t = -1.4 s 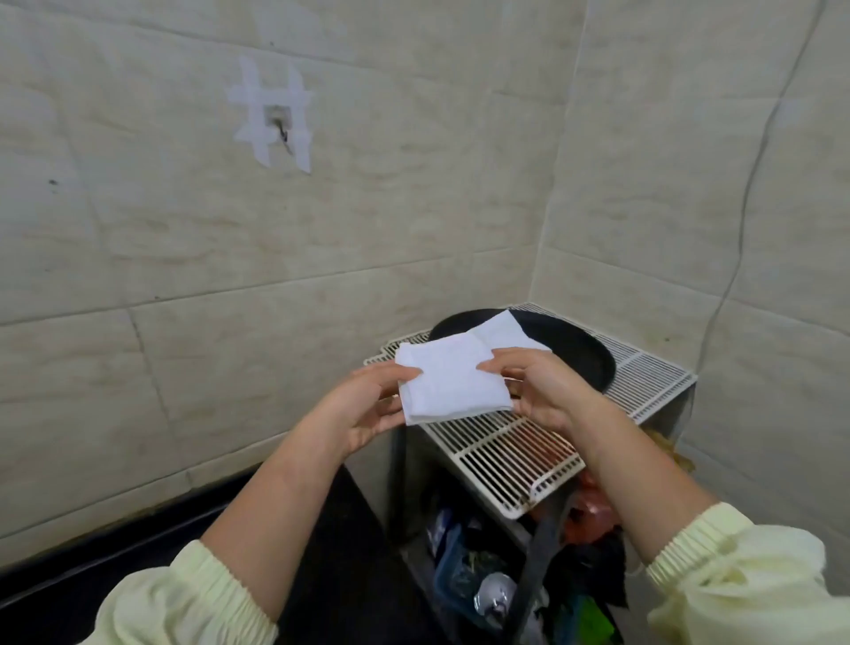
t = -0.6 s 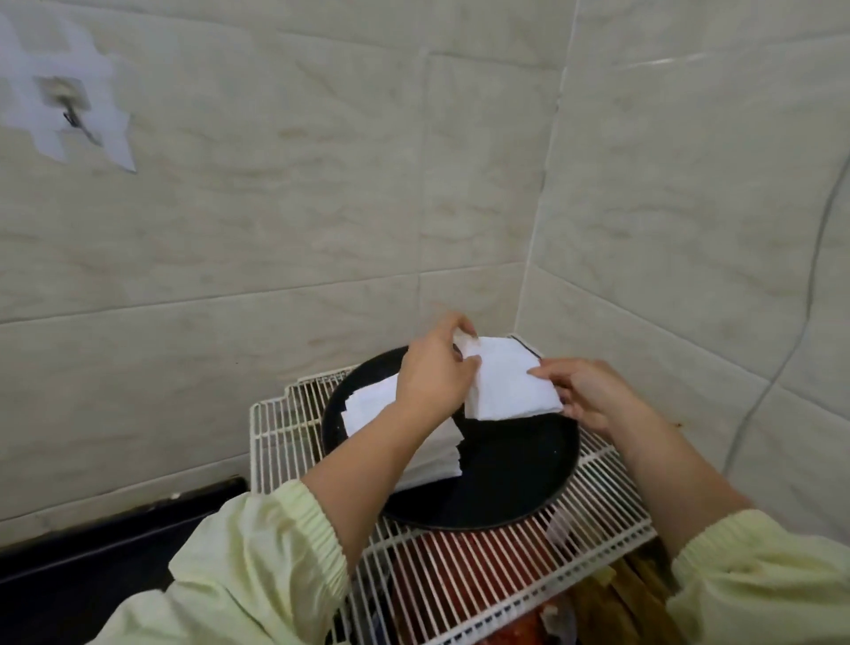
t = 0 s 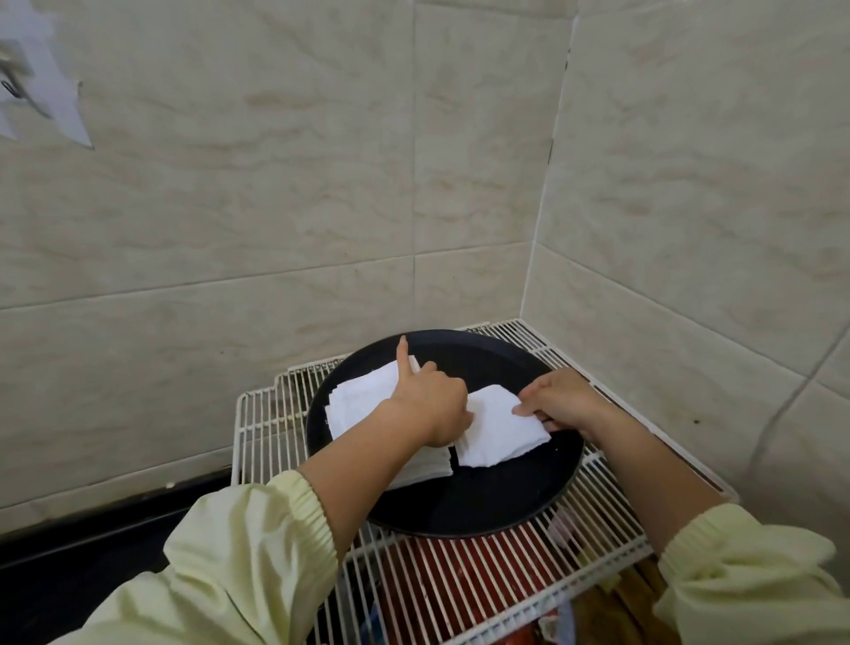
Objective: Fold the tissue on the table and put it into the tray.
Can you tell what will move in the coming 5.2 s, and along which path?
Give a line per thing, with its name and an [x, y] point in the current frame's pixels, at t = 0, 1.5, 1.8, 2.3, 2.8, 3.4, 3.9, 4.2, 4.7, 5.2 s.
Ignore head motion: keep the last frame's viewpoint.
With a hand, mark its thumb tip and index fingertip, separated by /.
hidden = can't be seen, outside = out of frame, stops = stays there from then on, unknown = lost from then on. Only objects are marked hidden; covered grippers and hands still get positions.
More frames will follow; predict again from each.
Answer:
left hand: [469, 401]/[444, 415] outside unknown
right hand: [518, 412]/[516, 406] outside unknown

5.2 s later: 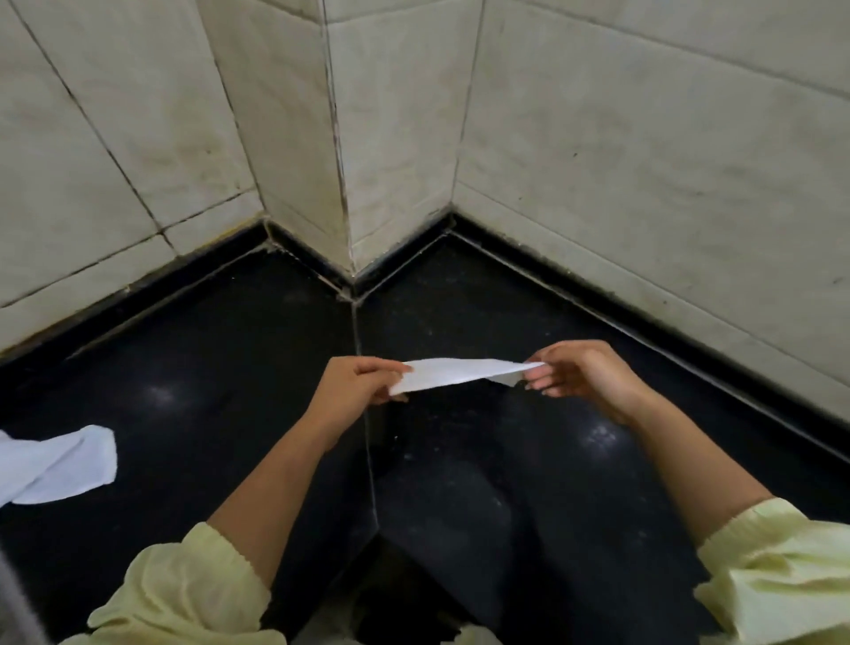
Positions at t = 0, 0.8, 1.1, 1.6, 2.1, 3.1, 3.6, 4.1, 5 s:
white tissue: [461, 372] [461, 426] [458, 418] [456, 415] [454, 414] [443, 413] [418, 409] stops
left hand: [395, 378]/[411, 372] [406, 439]/[409, 438] [403, 397]/[400, 404] [400, 391]/[396, 401] [401, 426]/[379, 415] [391, 422]/[381, 425] [393, 423]/[383, 426] [377, 417]/[381, 426] [384, 435]/[384, 418]
right hand: [542, 359]/[527, 363] [529, 432]/[525, 446] [517, 398]/[531, 413] [511, 384]/[517, 396] [504, 413]/[531, 416] [488, 405]/[495, 400] [410, 418]/[412, 409] [397, 425]/[398, 427] [432, 405]/[431, 396]

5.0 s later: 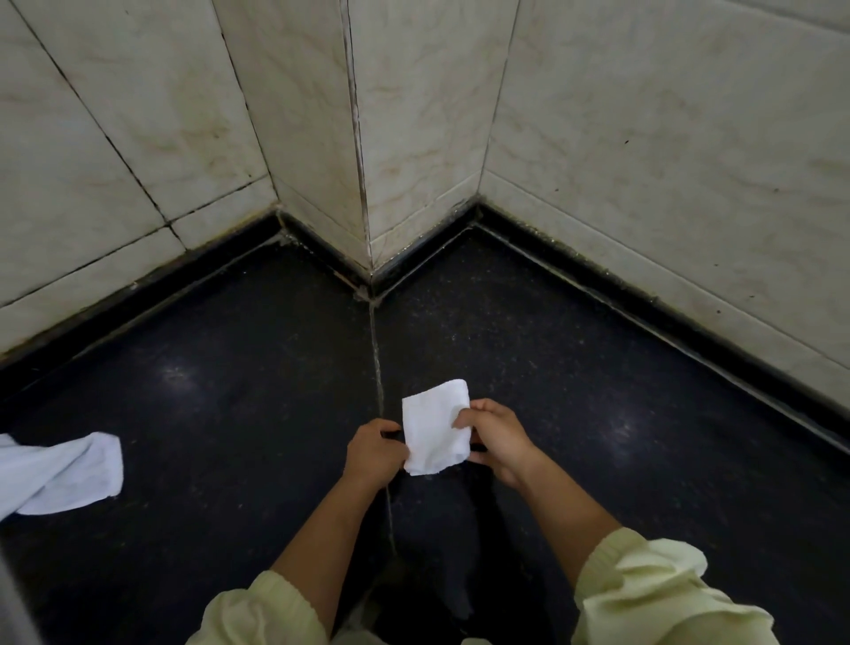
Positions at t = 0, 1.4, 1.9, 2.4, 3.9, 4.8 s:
white tissue: [436, 427] outside hidden hidden hidden hidden
left hand: [401, 452]/[401, 432] outside outside unknown
right hand: [455, 423]/[453, 412] outside unknown

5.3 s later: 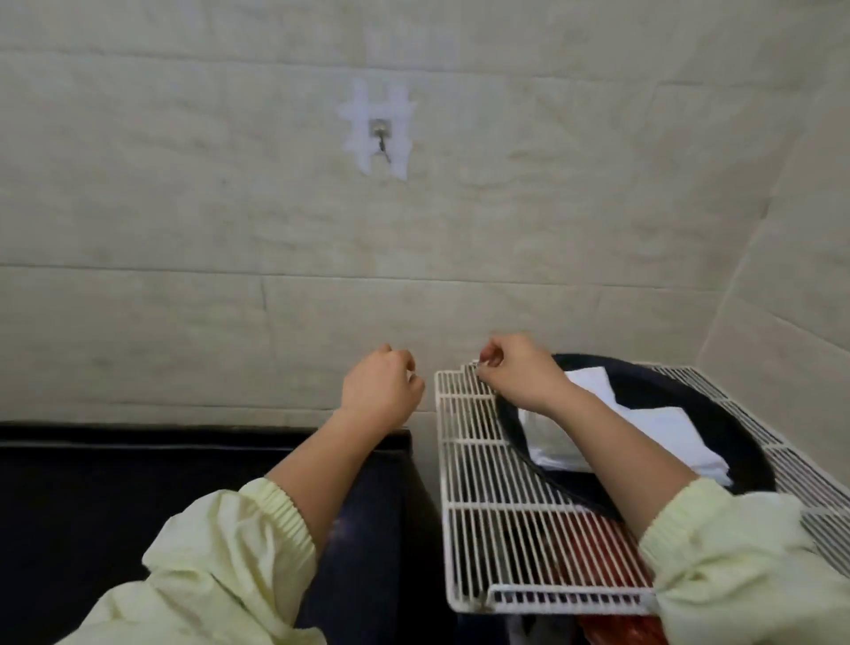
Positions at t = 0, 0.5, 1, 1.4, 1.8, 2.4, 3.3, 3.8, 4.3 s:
left hand: [417, 368]/[411, 361] outside outside outside outside unknown
right hand: [481, 367]/[479, 365] [75, 472]/[96, 455] outside outside outside outside outside outside outside

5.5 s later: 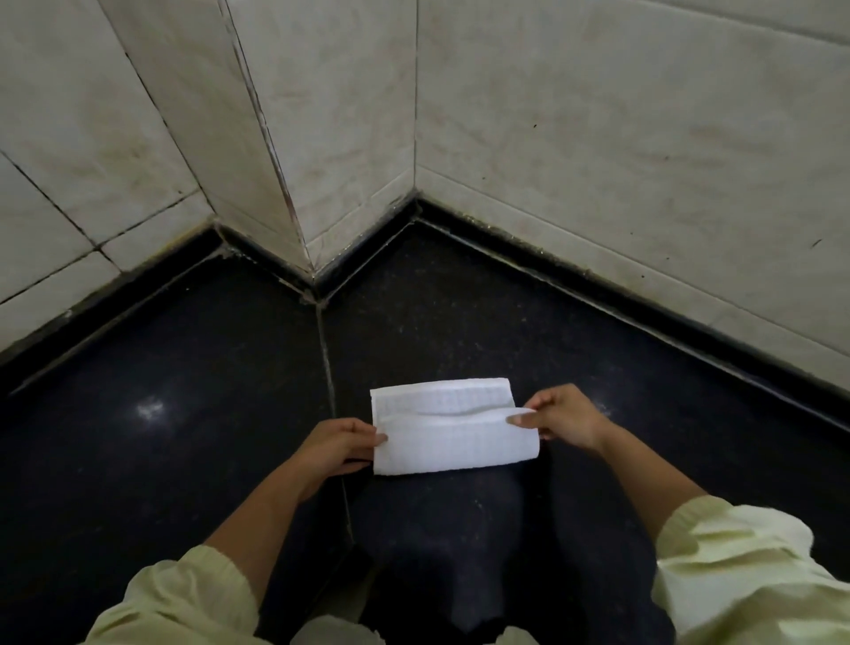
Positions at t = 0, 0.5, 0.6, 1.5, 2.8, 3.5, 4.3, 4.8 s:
white tissue: [452, 427] [446, 418] [445, 417] [444, 414] [416, 415] [401, 414] [407, 418] [400, 407]
left hand: [387, 438]/[385, 439] [374, 404]/[373, 404] [374, 401]/[373, 402] [393, 437]/[373, 428] [376, 439]/[370, 429] [375, 445]/[368, 424] [371, 430]/[365, 410] [376, 410]/[383, 417]
right hand: [512, 419]/[519, 422] [501, 378]/[501, 384] [501, 378]/[503, 383] [503, 429]/[525, 416] [446, 406]/[448, 405] [389, 430]/[384, 428] [430, 418]/[434, 415] [404, 395]/[401, 387]

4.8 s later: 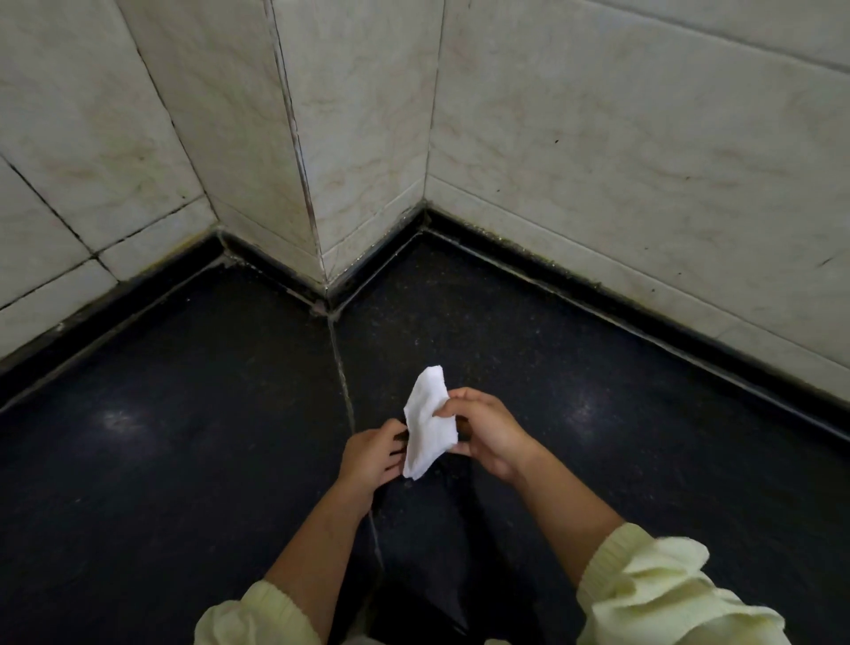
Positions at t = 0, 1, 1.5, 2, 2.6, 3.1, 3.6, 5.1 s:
white tissue: [429, 423] outside outside hidden hidden hidden hidden hidden
left hand: [404, 426]/[412, 433] [770, 542]/[761, 500] outside outside unknown
right hand: [437, 412]/[433, 403] [849, 593]/[839, 569] outside unknown

